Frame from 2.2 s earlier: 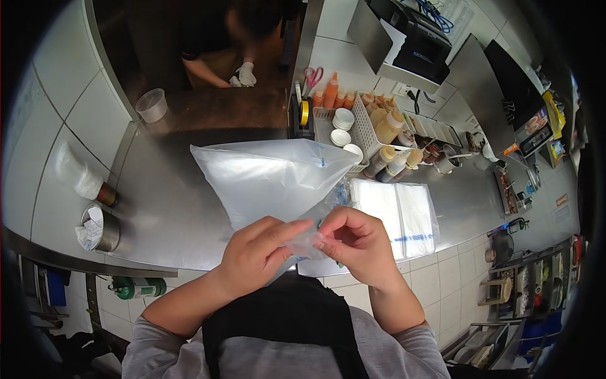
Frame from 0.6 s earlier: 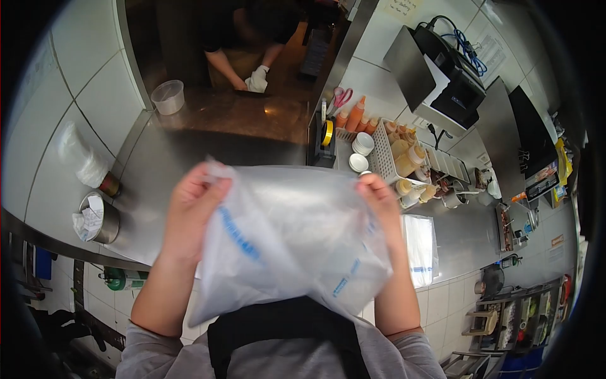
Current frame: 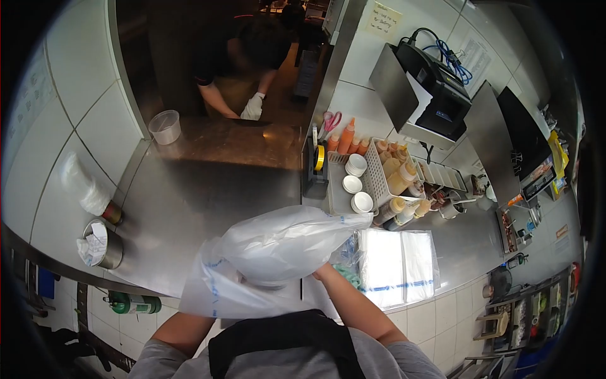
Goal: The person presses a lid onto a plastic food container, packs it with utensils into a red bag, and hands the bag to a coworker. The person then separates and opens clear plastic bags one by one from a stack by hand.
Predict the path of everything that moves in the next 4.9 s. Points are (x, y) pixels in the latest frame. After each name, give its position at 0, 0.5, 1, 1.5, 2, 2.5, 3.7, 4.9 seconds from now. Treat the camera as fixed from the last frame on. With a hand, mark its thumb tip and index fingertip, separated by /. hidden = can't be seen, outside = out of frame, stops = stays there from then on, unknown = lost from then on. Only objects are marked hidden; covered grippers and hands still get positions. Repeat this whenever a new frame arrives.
clear plastic bag with blue print: (287, 244) (294, 241) (307, 240) (307, 240) (307, 240) (307, 240) (307, 240) hidden
clear plastic bag with blue print: (220, 289) (195, 288) (189, 289) (262, 314) (321, 320) (324, 319) (319, 304) (280, 246)
left hand: (241, 252)/(244, 247) (244, 255)/(249, 250) (203, 257)/(202, 247) (331, 318)/(363, 291) (327, 292)/(347, 277) (309, 300)/(337, 301) (307, 302)/(327, 301) (246, 250)/(250, 245)
right hand: (299, 233)/(296, 231) (306, 233)/(303, 232) (332, 284)/(336, 273) (339, 321)/(344, 297) (350, 293)/(348, 282) (359, 301)/(349, 293) (332, 286)/(334, 285) (302, 236)/(296, 231)

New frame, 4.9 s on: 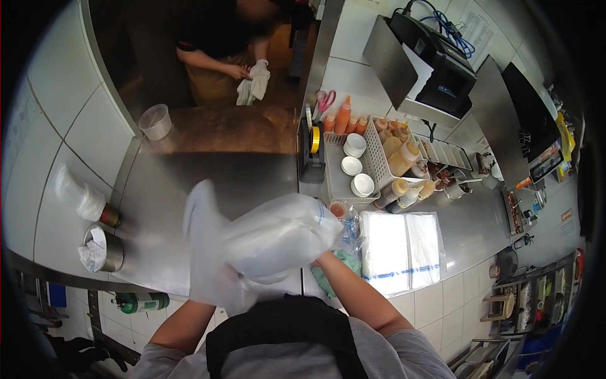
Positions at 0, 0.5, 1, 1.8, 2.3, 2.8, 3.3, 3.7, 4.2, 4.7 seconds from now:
clear plastic bag with blue print: (276, 237) (276, 235) (287, 244) (296, 252) (296, 252) (296, 252) hidden hidden hidden hidden
clear plastic bag with blue print: (204, 237) (216, 274) (217, 275) outside (351, 373) (357, 367) (284, 308) (285, 251) (282, 229) (279, 235)
clear plastic bag with blue print: hidden hidden hidden hidden hidden hidden hidden hidden (231, 273) (210, 267)
left hand: (238, 246)/(243, 239) (251, 242)/(255, 237) (237, 259)/(238, 253) (335, 298)/(347, 296) (333, 316)/(360, 287) (320, 341)/(346, 333) (222, 256)/(232, 250) (247, 260)/(251, 255) (238, 236)/(244, 229) (191, 245)/(191, 242)
right hand: (299, 225)/(292, 219) (295, 223)/(291, 216) (315, 264)/(313, 253) (370, 306)/(372, 299) (379, 289)/(377, 285) (388, 280)/(381, 282) (317, 220)/(323, 219) (302, 231)/(299, 229) (304, 220)/(299, 219) (343, 274)/(345, 263)

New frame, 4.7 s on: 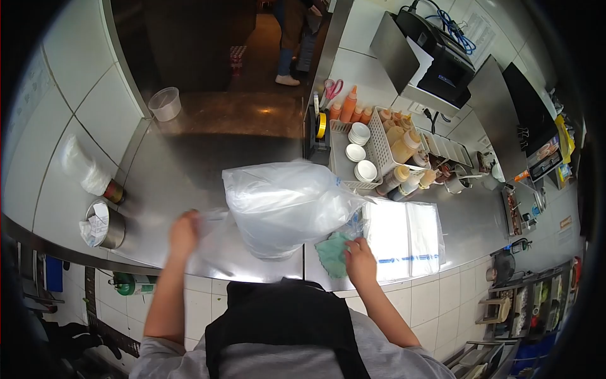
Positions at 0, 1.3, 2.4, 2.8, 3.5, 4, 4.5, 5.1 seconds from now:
clear plastic bag with blue print: (213, 242) (345, 293) (274, 204) (272, 217) (281, 213) (285, 210) stops
clear plastic bag with blue print: hidden hidden hidden hidden (384, 237) (342, 292) (317, 302) (310, 284)
left hand: (196, 218)/(196, 215) (288, 351)/(288, 337) (246, 208)/(251, 206) (244, 249)/(253, 246) (246, 252)/(240, 238) (331, 294)/(340, 281) (315, 294)/(317, 283) (305, 307)/(296, 291)
right hand: (345, 253)/(348, 243) (442, 233)/(429, 243) (303, 187)/(296, 183) (306, 240)/(299, 235) (376, 259)/(378, 250) (322, 292)/(312, 289) (331, 318)/(301, 291) (316, 271)/(322, 272)

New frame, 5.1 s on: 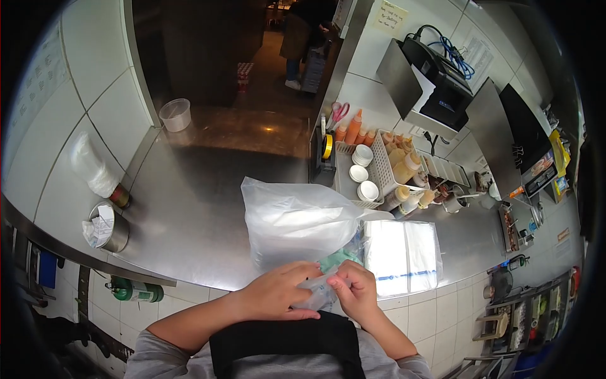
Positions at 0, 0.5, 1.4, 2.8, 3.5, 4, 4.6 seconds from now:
clear plastic bag with blue print: (320, 292) (340, 296) (304, 250) (297, 241) (301, 214) (295, 213) (295, 213)
clear plastic bag with blue print: hidden hidden hidden hidden hidden (382, 253) (337, 286)
bundle of opened, nested clear plastic bags: (296, 227) (296, 227) hidden (297, 246) (298, 219) (293, 218) (293, 218)
left hand: (315, 313)/(307, 298) (303, 335)/(303, 331) (248, 217)/(254, 226) (250, 270)/(251, 266) (256, 261)/(251, 253) (268, 273)/(264, 263) (333, 292)/(335, 272)
right hand: (327, 279)/(332, 281) (401, 239)/(374, 249) (334, 197)/(332, 200) (299, 266)/(296, 267) (352, 266)/(358, 260) (395, 262)/(393, 260) (343, 300)/(340, 285)

